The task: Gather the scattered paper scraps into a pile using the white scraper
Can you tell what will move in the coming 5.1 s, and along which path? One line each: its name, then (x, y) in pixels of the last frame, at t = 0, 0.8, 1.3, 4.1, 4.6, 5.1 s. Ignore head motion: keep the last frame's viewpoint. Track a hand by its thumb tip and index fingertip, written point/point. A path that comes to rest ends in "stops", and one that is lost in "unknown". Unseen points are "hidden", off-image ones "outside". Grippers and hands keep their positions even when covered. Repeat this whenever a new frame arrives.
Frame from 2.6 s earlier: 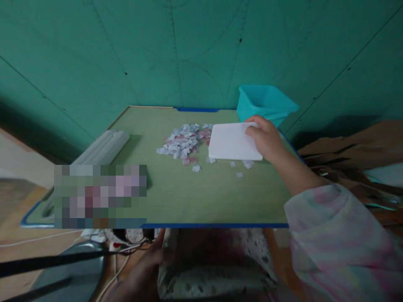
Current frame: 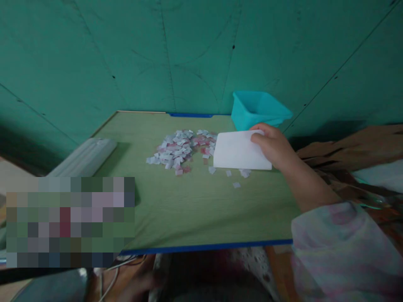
white plastic scraper: (242, 150) (233, 147) (229, 149) (222, 160) (211, 169) (215, 177)
small bunch of pink paper scraps: (183, 171) (183, 171) (183, 171) (187, 188) (180, 211) (180, 211)
right hand: (249, 137)/(247, 136) (244, 138)/(241, 134) (242, 141)/(237, 134) (229, 150)/(227, 145) (222, 161)/(220, 153) (223, 167)/(219, 158)

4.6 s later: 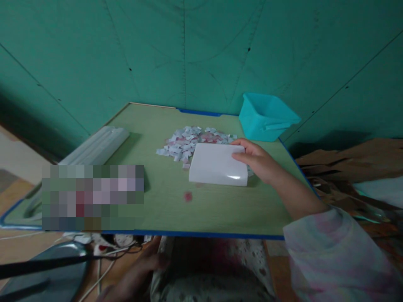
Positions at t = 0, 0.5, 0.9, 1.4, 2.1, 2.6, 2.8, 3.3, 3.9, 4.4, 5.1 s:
white plastic scraper: (219, 164) (221, 173) (226, 175) (217, 172) (220, 172) (222, 181) (215, 178) (221, 186) (213, 176) (212, 169) (217, 152)
small bunch of pink paper scraps: (188, 196) (188, 196) (188, 196) (188, 196) (188, 196) (191, 203) (194, 204) (190, 204) (202, 217) stops
right hand: (230, 158)/(228, 150) (231, 164)/(227, 155) (234, 161)/(230, 154) (230, 165)/(228, 155) (232, 160)/(231, 154) (230, 167)/(228, 160) (229, 168)/(226, 160) (230, 171)/(227, 163) (226, 169)/(224, 160) (225, 165)/(224, 156) (231, 151)/(232, 143)

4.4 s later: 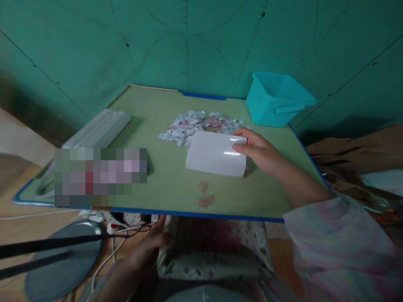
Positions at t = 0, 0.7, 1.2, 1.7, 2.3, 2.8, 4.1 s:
white plastic scraper: (217, 154) (222, 136) (222, 149) (222, 150) (224, 144) (231, 144) (258, 130)
right hand: (230, 149)/(229, 140) (237, 134)/(239, 127) (235, 142)/(233, 134) (234, 141)/(233, 133) (237, 138)/(236, 131) (244, 135)/(243, 129) (275, 120)/(274, 116)

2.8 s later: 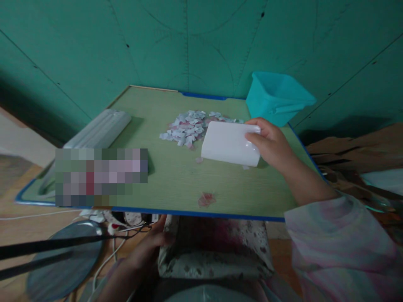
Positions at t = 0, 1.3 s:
white plastic scraper: (231, 143) (258, 129)
right hand: (244, 135)/(243, 128) (275, 119)/(274, 116)

